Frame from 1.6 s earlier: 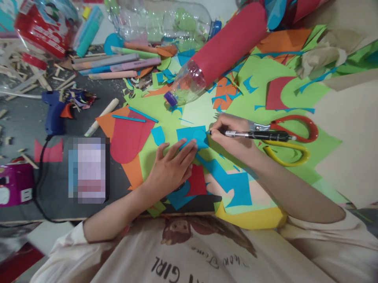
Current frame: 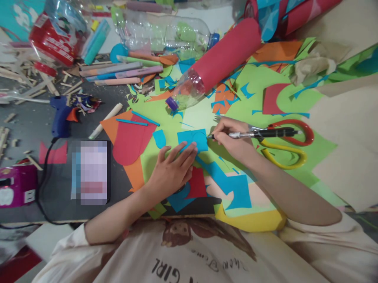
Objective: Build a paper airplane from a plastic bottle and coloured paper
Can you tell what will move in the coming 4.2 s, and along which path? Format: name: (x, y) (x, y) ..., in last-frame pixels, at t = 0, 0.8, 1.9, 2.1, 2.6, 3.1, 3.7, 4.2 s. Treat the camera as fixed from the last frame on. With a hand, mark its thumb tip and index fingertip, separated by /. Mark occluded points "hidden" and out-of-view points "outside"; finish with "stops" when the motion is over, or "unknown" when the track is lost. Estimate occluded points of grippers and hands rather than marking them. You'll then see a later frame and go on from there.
black pen: (253, 134) (250, 134) (234, 138) (235, 139) (231, 141) (223, 145) (256, 135) (231, 150)
blue paper rectangle: (188, 140) (188, 140) (188, 140) (187, 141) (191, 141) (194, 142) (182, 132) (189, 137)
small blue paper template: (200, 141) (200, 141) (200, 141) (200, 141) (201, 142) (201, 143) (210, 129) (198, 131)
left hand: (190, 163)/(197, 151) (190, 163)/(196, 151) (187, 161)/(195, 151) (182, 155)/(190, 151) (188, 143)/(189, 134) (188, 144)/(190, 132) (183, 129)/(179, 118) (196, 140)/(197, 131)
right hand: (214, 134)/(220, 139) (213, 134)/(220, 140) (207, 127)/(204, 123) (208, 127)/(204, 125) (203, 138)/(200, 126) (202, 138)/(196, 130) (216, 126)/(218, 121) (204, 137)/(203, 127)

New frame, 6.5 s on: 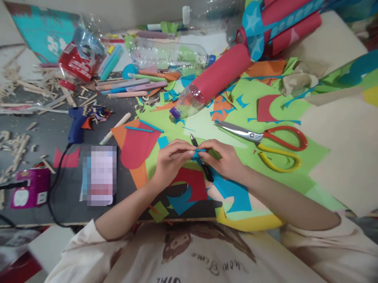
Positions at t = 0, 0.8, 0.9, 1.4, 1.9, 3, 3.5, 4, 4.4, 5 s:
black pen: (201, 159) (201, 159) (201, 159) (201, 159) (181, 143) (169, 150) (158, 147) stops
long blue paper scrap: (219, 182) (219, 182) (213, 176) (234, 130) (260, 119) stops
left hand: (197, 152)/(196, 153) (190, 152)/(196, 151) (186, 149)/(192, 150) (180, 146)/(191, 145) (196, 160)/(201, 158) (171, 166)/(172, 153) (180, 158)/(185, 149) (201, 156)/(205, 142) (220, 136)/(216, 134) (215, 139)/(214, 129)
right hand: (198, 153)/(195, 155) (211, 150)/(225, 156) (210, 170)/(227, 173) (233, 156)/(235, 148) (232, 164)/(227, 156) (214, 139)/(210, 135) (217, 139)/(209, 138) (214, 141)/(211, 141) (222, 137)/(216, 137) (221, 148)/(214, 128)

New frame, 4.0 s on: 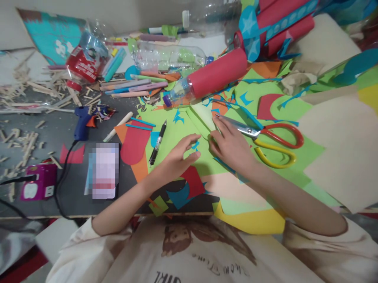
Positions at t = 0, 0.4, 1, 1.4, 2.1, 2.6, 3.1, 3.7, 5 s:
large lime green paper sheet: (216, 138) (216, 134) (215, 136) (194, 137) (185, 132) (178, 129) (210, 120) (202, 121) (215, 115)
left hand: (198, 152)/(202, 139) (217, 134)/(213, 132) (213, 137)/(212, 127) (186, 149)/(180, 134) unknown
right hand: (211, 139)/(209, 139) (219, 135)/(213, 135) (218, 146)/(212, 127) (220, 142)/(214, 125) (212, 158)/(203, 163) (211, 141)/(212, 119) (237, 136)/(244, 117) (213, 181)/(206, 170) (222, 153)/(230, 159)

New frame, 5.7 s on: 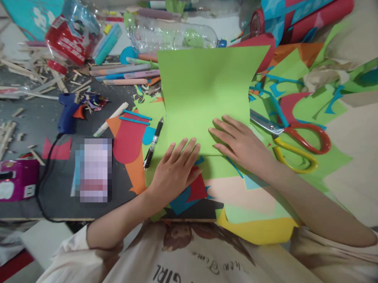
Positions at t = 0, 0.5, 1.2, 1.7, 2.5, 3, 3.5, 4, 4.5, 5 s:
large lime green paper sheet: (208, 105) (208, 111) (208, 111) (208, 112) (210, 108) (209, 108) (209, 107) (209, 108) (247, 97) (322, 76)
left hand: (198, 168)/(200, 147) (201, 181)/(203, 157) (202, 185)/(204, 160) (205, 187)/(202, 158) (205, 189)/(202, 162) (202, 185)/(200, 163) (180, 182)/(183, 165) (169, 183)/(174, 168) (168, 177)/(172, 168) (213, 171)/(226, 141)
right hand: (215, 144)/(208, 133) (216, 161)/(206, 149) (214, 165)/(204, 150) (214, 164)/(204, 150) (213, 177)/(205, 165) (245, 173)/(231, 164) (261, 173)/(251, 163) (261, 169)/(254, 153) unknown

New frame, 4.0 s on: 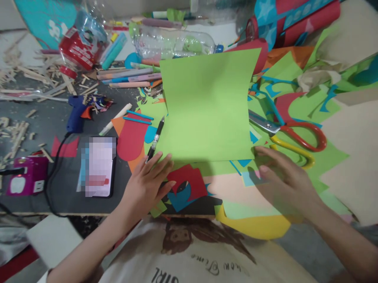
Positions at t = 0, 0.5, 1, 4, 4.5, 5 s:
large lime green paper sheet: (207, 108) (242, 96) (308, 75) hidden hidden (209, 84)
scissors with red and yellow handles: (276, 130) (276, 130) hidden (261, 186) (254, 182) (247, 178)
left hand: (170, 179)/(175, 165) (169, 174)/(172, 165) (210, 165)/(223, 137) unknown

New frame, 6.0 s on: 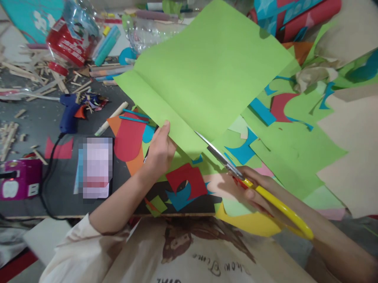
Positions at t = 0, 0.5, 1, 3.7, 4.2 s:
large lime green paper sheet: (207, 79) (210, 85) (213, 90) (227, 108) (230, 112)
scissors with red and yellow handles: (241, 176) (249, 184) (245, 184) hidden hidden
right hand: (235, 191)/(224, 177) (254, 199)/(226, 179) (252, 200)/(225, 180) unknown

